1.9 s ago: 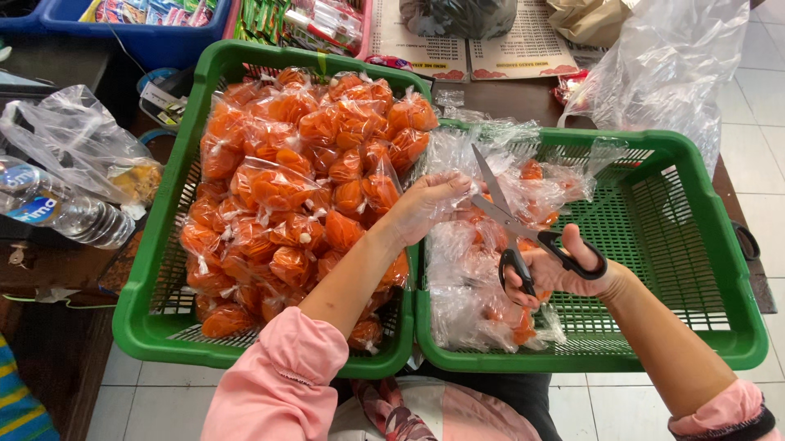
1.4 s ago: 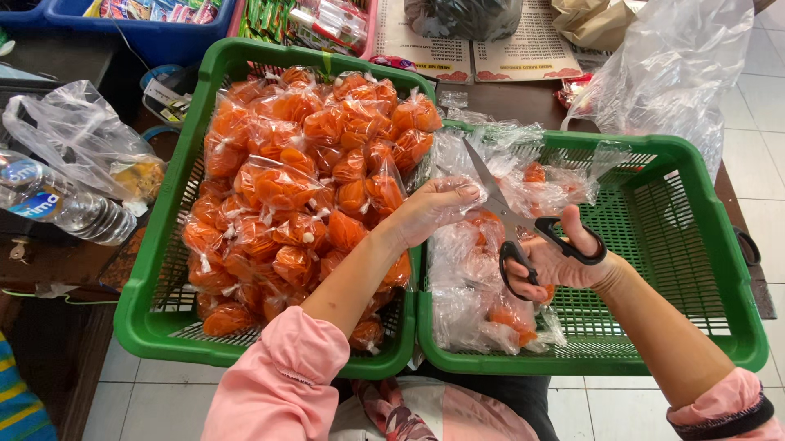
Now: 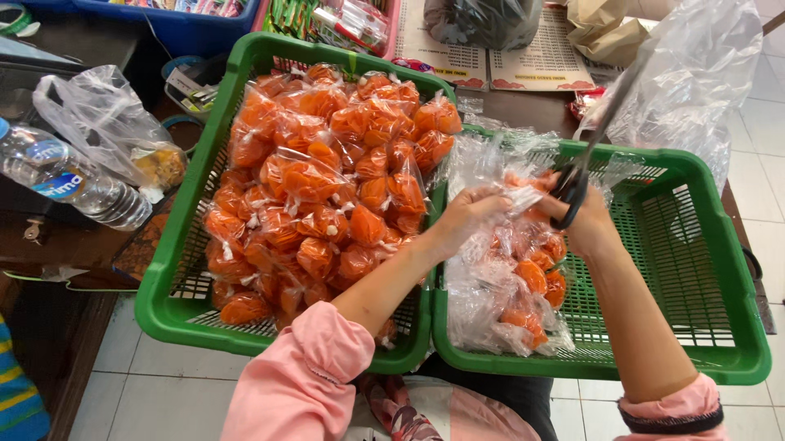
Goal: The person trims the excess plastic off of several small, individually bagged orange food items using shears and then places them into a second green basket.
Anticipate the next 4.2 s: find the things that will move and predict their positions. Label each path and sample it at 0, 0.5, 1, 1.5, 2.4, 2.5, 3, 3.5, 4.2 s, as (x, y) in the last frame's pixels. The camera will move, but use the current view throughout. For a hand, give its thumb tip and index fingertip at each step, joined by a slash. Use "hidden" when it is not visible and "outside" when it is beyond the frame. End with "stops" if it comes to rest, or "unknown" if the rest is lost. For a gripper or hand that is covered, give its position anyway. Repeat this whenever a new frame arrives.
black-handled shears: (586, 153) (479, 107) (557, 178) (535, 242) (606, 214) (595, 239) (546, 260) (536, 222) (563, 203)
small bag of orange food: (530, 194) (419, 147) (429, 173) stops
left hand: (514, 208)/(517, 204) (501, 247)/(497, 236) (490, 235)/(484, 213) (510, 246)/(495, 219) (496, 192)/(505, 192) (485, 181)/(492, 185) (490, 188)/(490, 186) (497, 198)/(498, 193) (499, 205)/(507, 197)
right hand: (528, 195)/(543, 185) (426, 148)/(458, 131) (512, 225)/(539, 209) (535, 282)/(550, 265) (590, 234)/(566, 243) (636, 291)/(569, 284) (624, 286)/(538, 315) (625, 227)/(534, 284) (630, 205)/(545, 244)

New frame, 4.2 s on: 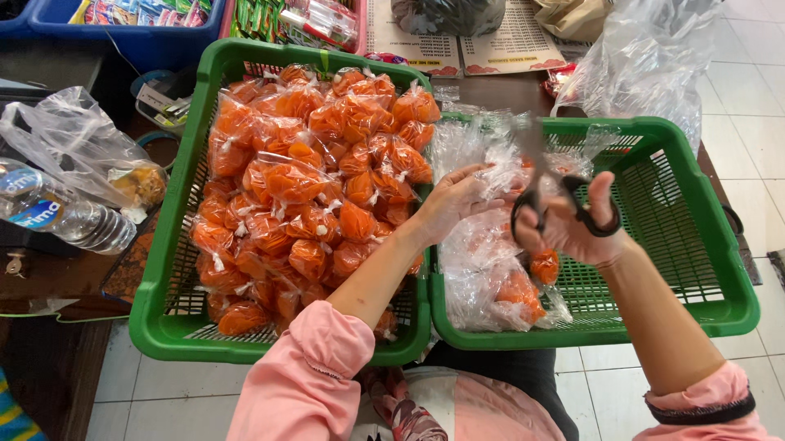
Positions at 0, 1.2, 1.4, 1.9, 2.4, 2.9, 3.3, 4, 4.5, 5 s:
black-handled shears: (543, 175) (532, 110) (489, 77) (452, 101) (563, 151) (549, 142) (550, 230) (519, 203) (519, 202) (602, 144)
small bag of orange food: (509, 191) (499, 176) (441, 129) (375, 149) stops
small bag of orange food: hidden hidden hidden hidden hidden (511, 218) (473, 187) (489, 201) (491, 202) (505, 186)
left hand: (482, 186)/(489, 176) (460, 178)/(464, 177) (479, 187)/(481, 194) (486, 208)/(487, 211) (495, 207)/(496, 203) (503, 189)/(509, 185) (456, 153)/(463, 149) (490, 163)/(494, 157) (490, 175)/(495, 169) (482, 169)/(490, 167)
right hand: (607, 169)/(530, 218) (503, 148)/(524, 137) (473, 110)/(476, 101) (424, 141)/(444, 128) (562, 187)/(574, 180) (527, 198)/(540, 182) (598, 244)/(559, 283) (585, 187)/(519, 259) (582, 187)/(513, 262) (551, 182)/(557, 181)

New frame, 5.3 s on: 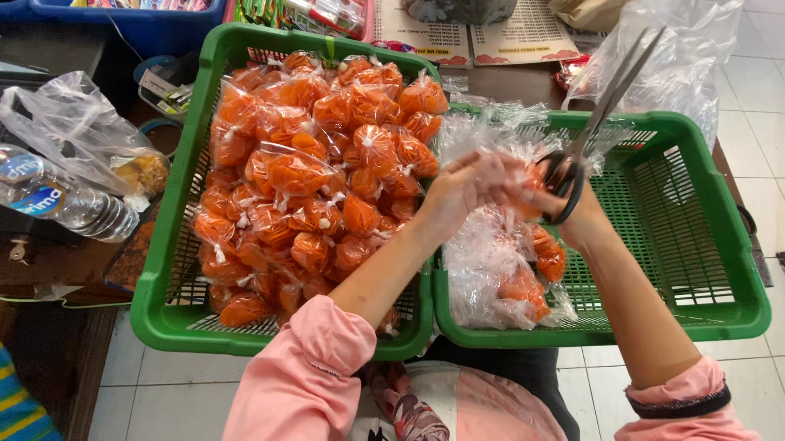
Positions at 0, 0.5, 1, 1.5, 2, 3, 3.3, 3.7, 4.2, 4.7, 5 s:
black-handled shears: (580, 145) (432, 110) (371, 126) (586, 140) (547, 132) (538, 210) (532, 196) (528, 196) (528, 189) (570, 163) (626, 134)
small bag of orange food: (530, 190) (384, 150) (342, 160) stops
small bag of orange food: hidden hidden hidden hidden (519, 198) (502, 181) (503, 193) (508, 190) (511, 197) (527, 203) (558, 165)
left hand: (490, 161)/(499, 161) (489, 230)/(487, 232) (497, 220)/(487, 225) (484, 219)/(482, 214) (522, 200)/(522, 180) (495, 162)/(500, 155) (507, 161)/(514, 155) (504, 160)/(510, 157) (507, 169)/(512, 164) (519, 189)/(529, 182) (507, 209)/(514, 206)
right hand: (520, 200)/(535, 182) (406, 157)/(428, 125) (381, 159)/(398, 136) (581, 164)/(601, 154) (534, 164)/(551, 158) (598, 209)/(548, 273) (599, 184)/(532, 257) (592, 184)/(520, 255) (586, 179)/(535, 242) (532, 218)/(534, 193) (552, 172)/(571, 162)

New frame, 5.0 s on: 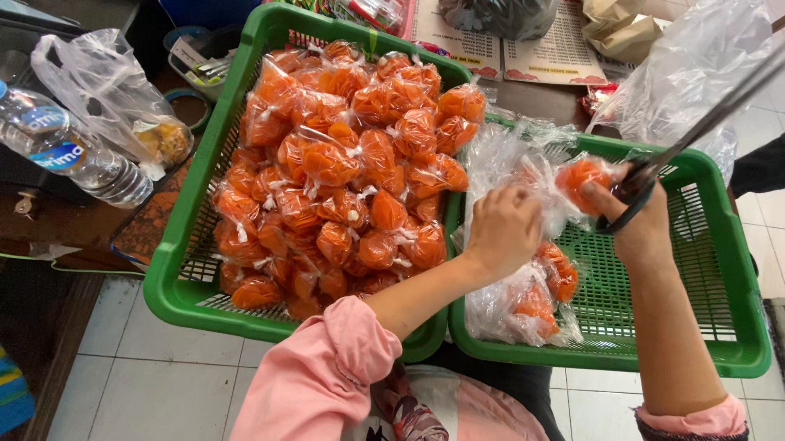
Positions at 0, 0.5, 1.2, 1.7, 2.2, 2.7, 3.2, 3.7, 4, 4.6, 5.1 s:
black-handled shears: (659, 162) (395, 189) (411, 202) (659, 146) (619, 148) (556, 254) (540, 222) (536, 208) (540, 207) (651, 172) (627, 160)
small bag of orange food: (585, 184) (391, 215) (399, 206) (405, 200) stops
small bag of orange food: hidden hidden hidden hidden (545, 216) (495, 200) (499, 196) (505, 199) (513, 202) (548, 203) (539, 188)
left hand: (529, 221)/(535, 220) (507, 235)/(497, 215) (528, 251)/(518, 237) (524, 241)/(541, 225) (551, 216)/(549, 194) (501, 148)/(509, 154) (522, 151)/(527, 158) (527, 160)/(528, 165) (530, 170)/(535, 173) (541, 177)/(547, 193) (525, 228)/(525, 221)
right hand: (579, 190)/(600, 183) (414, 220)/(418, 194) (437, 229)/(443, 197) (622, 166)/(646, 170) (574, 185)/(608, 182) (596, 274)/(544, 301) (594, 227)/(520, 281) (592, 205)/(536, 266) (602, 201)/(538, 264) (607, 185)/(591, 194) (523, 197)/(558, 185)

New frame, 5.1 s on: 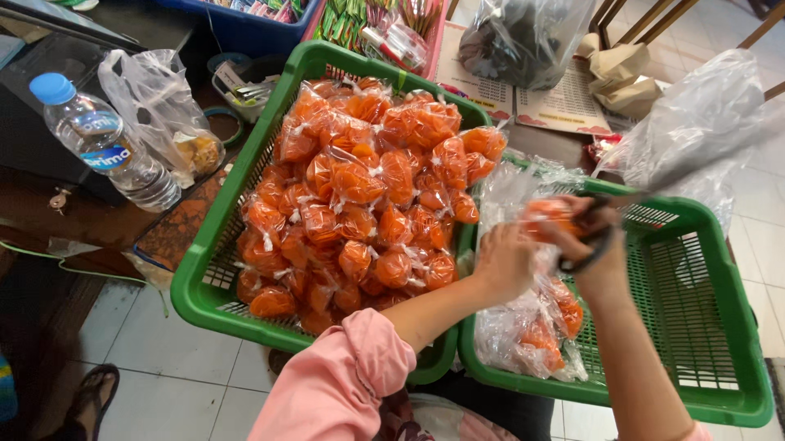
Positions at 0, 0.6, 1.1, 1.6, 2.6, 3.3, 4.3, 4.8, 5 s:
black-handled shears: (632, 198) (409, 226) (382, 225) (597, 177) (663, 192) (620, 211) (568, 229) stops
small bag of orange food: (549, 219) (417, 257) (418, 253) (419, 248) (419, 248) hidden hidden hidden hidden
small bag of orange food: hidden hidden hidden hidden (618, 212) (521, 213) (541, 221) (548, 229) (550, 228)
left hand: (532, 260)/(531, 253) (535, 270)/(523, 250) (520, 274)/(517, 263) (512, 259)/(513, 232) (521, 245)/(541, 240) (525, 181)/(526, 186) (542, 191)/(545, 189) (548, 204)/(549, 200) (543, 202)/(545, 197)
right hand: (534, 226)/(568, 218) (415, 269)/(427, 240) (406, 265)/(416, 243) (584, 201)/(595, 205) (615, 230)/(631, 217) (617, 242)/(590, 234) (647, 240)/(552, 288) (649, 237)/(553, 288) (644, 237)/(569, 288)

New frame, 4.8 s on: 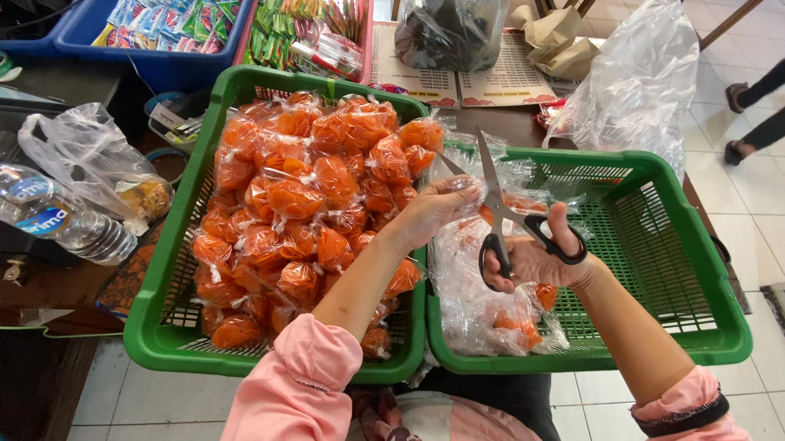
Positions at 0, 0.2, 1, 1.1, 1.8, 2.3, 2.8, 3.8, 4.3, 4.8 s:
black-handled shears: (499, 209) (501, 210) (563, 174) (580, 162) (366, 203) (544, 152) (549, 174) (603, 152) (558, 197) (515, 243)
small bag of orange food: (485, 212) (486, 210) (508, 210) (517, 193) (445, 210) (391, 222) stops
small bag of orange food: hidden hidden hidden hidden hidden hidden (523, 206) (559, 168) (472, 211) (471, 191)
left hand: (478, 188)/(478, 184) (474, 186)/(475, 181) (487, 193)/(487, 193) (483, 202)/(485, 204) (507, 257)/(504, 263) (485, 280)/(496, 249) (477, 278)/(484, 246) (528, 234)/(516, 198) (466, 175)/(476, 180) (451, 160)/(454, 168)
right hand: (569, 202)/(497, 268) (569, 203)/(513, 265) (516, 200)/(522, 197) (515, 190)/(529, 185) (391, 237)/(395, 214) (524, 181)/(534, 174) (540, 210)/(554, 208) (557, 192)/(567, 190) (570, 216)/(543, 232) (587, 250)/(524, 299)

